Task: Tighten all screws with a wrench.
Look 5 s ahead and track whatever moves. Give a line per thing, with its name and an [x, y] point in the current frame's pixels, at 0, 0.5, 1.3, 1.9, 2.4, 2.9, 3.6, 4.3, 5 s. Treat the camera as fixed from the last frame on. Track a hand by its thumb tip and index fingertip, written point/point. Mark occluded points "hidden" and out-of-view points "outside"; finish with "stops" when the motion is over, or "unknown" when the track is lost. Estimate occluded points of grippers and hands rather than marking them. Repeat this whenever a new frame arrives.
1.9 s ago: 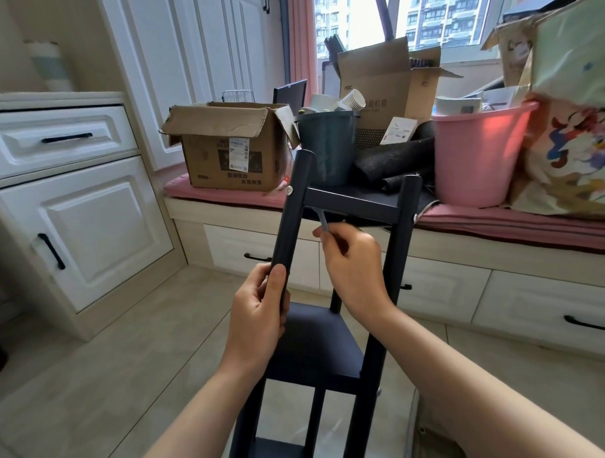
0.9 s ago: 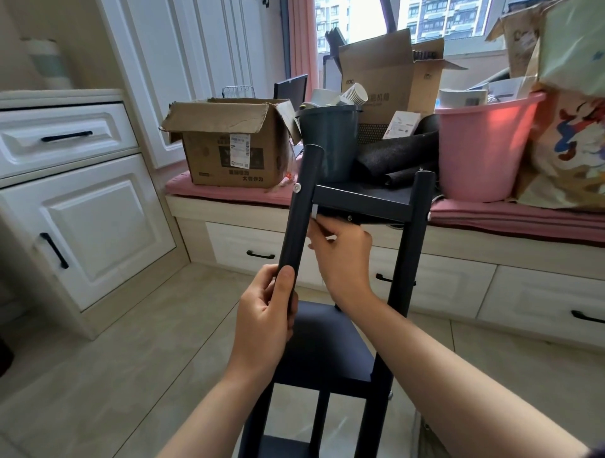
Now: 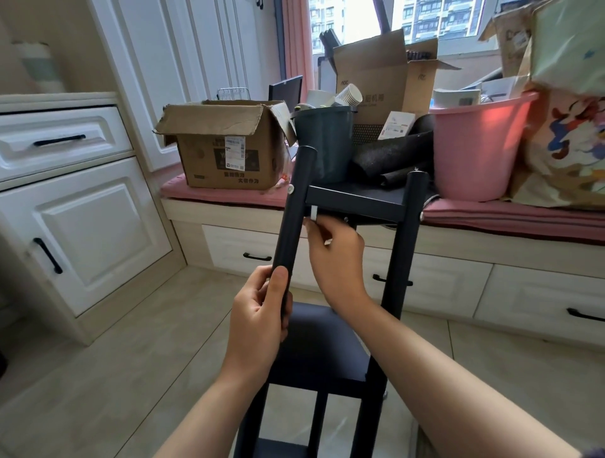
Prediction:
small silver wrench: [314, 214] [312, 222] [300, 217] [310, 219] [300, 216] [338, 232] [389, 228] [369, 231] [337, 235]
left hand: [282, 267]/[289, 290] [275, 266]/[285, 288] [273, 267]/[282, 288] [282, 272]/[289, 298] [272, 265]/[282, 286] [276, 263]/[283, 280] [269, 257]/[279, 280] [272, 271]/[266, 246] [357, 287]/[347, 310]
right hand: [309, 221]/[300, 228] [320, 234]/[305, 240] [300, 229]/[291, 235] [299, 224]/[295, 234] [296, 229]/[288, 240] [343, 248]/[330, 264] [391, 243]/[378, 256] [373, 248]/[363, 262] [344, 251]/[335, 267]

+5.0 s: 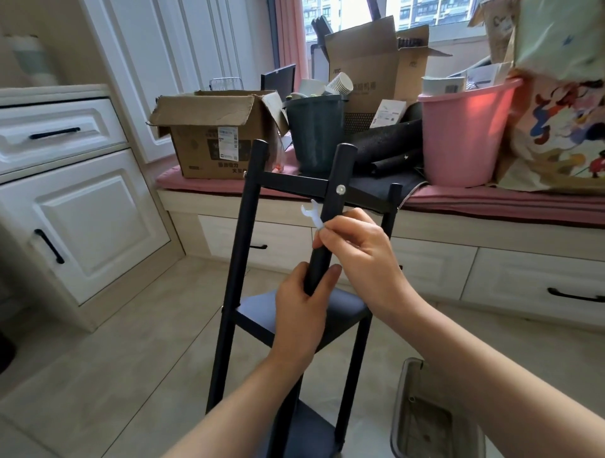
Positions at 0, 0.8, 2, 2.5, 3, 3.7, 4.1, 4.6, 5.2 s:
black three-tier metal rack: [298, 316] [300, 302] [301, 303] [304, 308] [302, 306] [292, 305] [286, 309] stops
small silver wrench: [315, 216] [312, 216] [295, 203] [302, 208] [293, 216] [279, 207] [272, 207] stops
left hand: [335, 264]/[327, 285] [286, 253]/[289, 254] [283, 255]/[287, 261] [287, 258]/[292, 262] [277, 257]/[284, 269] [251, 247]/[254, 274] [258, 239]/[249, 229] [264, 233]/[253, 220] [261, 238]/[254, 228]
right hand: [321, 230]/[313, 245] [313, 228]/[300, 234] [296, 209]/[285, 213] [287, 211]/[278, 215] [282, 210]/[276, 212] [290, 217]/[275, 219] [280, 215]/[267, 221] [272, 212]/[267, 214] [269, 211]/[268, 205]

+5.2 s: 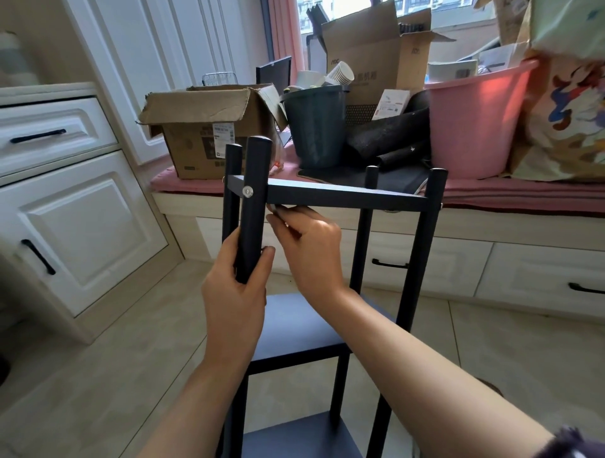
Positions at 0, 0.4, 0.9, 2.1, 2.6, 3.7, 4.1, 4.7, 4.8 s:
black three-tier metal rack: [302, 329] [297, 323] [292, 322] [303, 326] [297, 325] [301, 320] [321, 323] [336, 325] [334, 324]
small silver wrench: [275, 211] [263, 207] [260, 210] [279, 209] [276, 206] [286, 216] [318, 204] [329, 186] [329, 185]
left hand: [267, 246]/[258, 235] [261, 243]/[253, 234] [247, 238]/[245, 236] [271, 238]/[270, 230] [266, 239]/[266, 228] [255, 231]/[259, 213] [288, 247]/[287, 204] [329, 338]/[296, 327] [330, 351]/[304, 350]
right hand: [274, 214]/[272, 207] [263, 208]/[259, 217] [266, 221]/[258, 229] [279, 214]/[274, 229] [274, 208]/[272, 220] [290, 230]/[279, 238] [320, 225]/[307, 233] [328, 208]/[315, 212] [328, 205]/[315, 209]

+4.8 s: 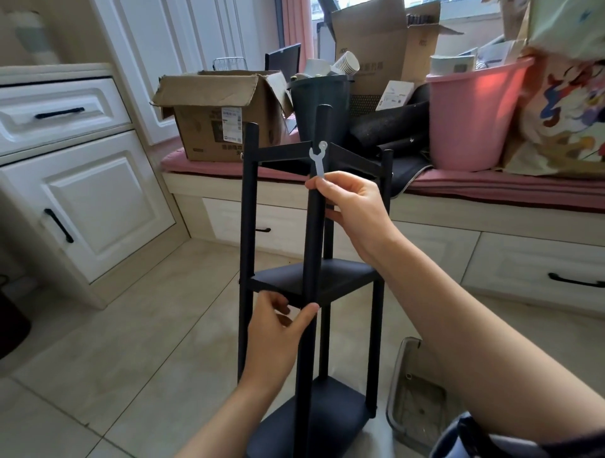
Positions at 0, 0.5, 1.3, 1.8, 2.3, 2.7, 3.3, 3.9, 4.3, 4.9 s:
black three-tier metal rack: [317, 280] [317, 277] [301, 265] [314, 263] [307, 255] [297, 255] [307, 258] [313, 258] stops
small silver wrench: [319, 163] [327, 179] [320, 299] [316, 303] [299, 273] [287, 270] [292, 272] [294, 274] [300, 274] [300, 270]
left hand: [314, 304]/[292, 304] [314, 295]/[328, 320] [289, 271]/[301, 298] [289, 265]/[300, 291] [286, 252]/[283, 266] [274, 253]/[274, 266] [281, 256]/[280, 270] [285, 258]/[284, 271] [293, 266]/[290, 264] [289, 254]/[294, 271]
right hand: [317, 181]/[305, 183] [326, 196]/[317, 197] [319, 310]/[321, 314] [318, 315]/[318, 320] [303, 280]/[297, 282] [288, 275]/[281, 275] [288, 277]/[283, 277] [287, 270]/[284, 275] [295, 276]/[292, 273] [302, 277]/[294, 280]

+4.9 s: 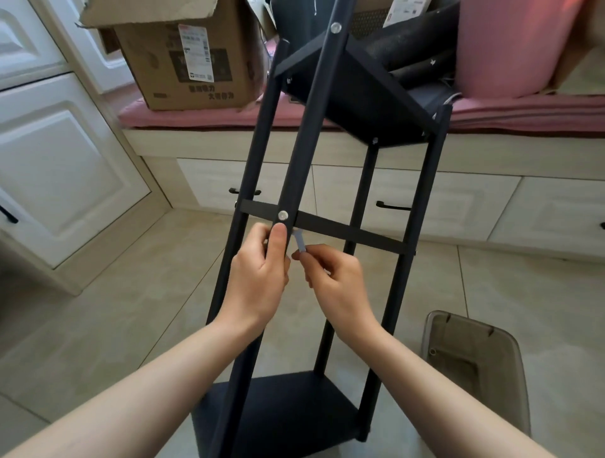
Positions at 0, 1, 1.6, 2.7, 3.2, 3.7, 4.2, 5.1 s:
black three-tier metal rack: [317, 225] [309, 230] [304, 228] [290, 234] [278, 237] [273, 239] [267, 246] [268, 253]
small silver wrench: [300, 242] [286, 249] [281, 246] [267, 243] [245, 244] [236, 245] [285, 266] [361, 263]
left hand: [281, 221]/[290, 246] [266, 223]/[274, 251] [262, 221]/[268, 251] [235, 230]/[243, 258] [210, 235]/[221, 264] [199, 239]/[212, 266] [214, 250]/[210, 270] [207, 271]/[199, 285]
right hand: [303, 252]/[291, 256] [280, 249]/[279, 265] [276, 249]/[273, 257] [268, 255]/[263, 252] [245, 256]/[244, 260] [239, 256]/[238, 264] [294, 277]/[284, 287] [359, 278]/[351, 282]

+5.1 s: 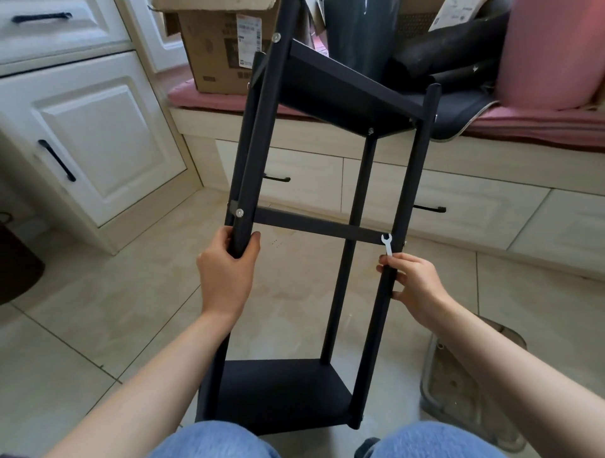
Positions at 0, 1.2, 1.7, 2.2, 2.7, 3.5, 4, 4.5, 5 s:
black three-tier metal rack: [307, 225] [315, 205] [289, 205] [285, 204] [312, 210] [328, 208] [322, 206] [318, 202] [313, 200]
small silver wrench: [388, 246] [378, 205] [312, 208] [305, 227] [322, 238] [318, 228] [311, 223] [304, 217] [295, 214]
left hand: [255, 233]/[249, 243] [248, 238]/[233, 224] [368, 304]/[357, 271] [323, 274]/[319, 286] [301, 270]/[302, 304] [302, 263]/[303, 297] [294, 267]/[295, 256] [288, 264]/[287, 258] [285, 261]/[284, 256]
right hand: [385, 260]/[377, 262] [375, 224]/[368, 224] [309, 225]/[301, 228] [310, 244]/[301, 252] [325, 252]/[313, 254] [322, 237]/[308, 238] [316, 235]/[304, 235] [311, 225]/[300, 222] [299, 225]/[290, 222]

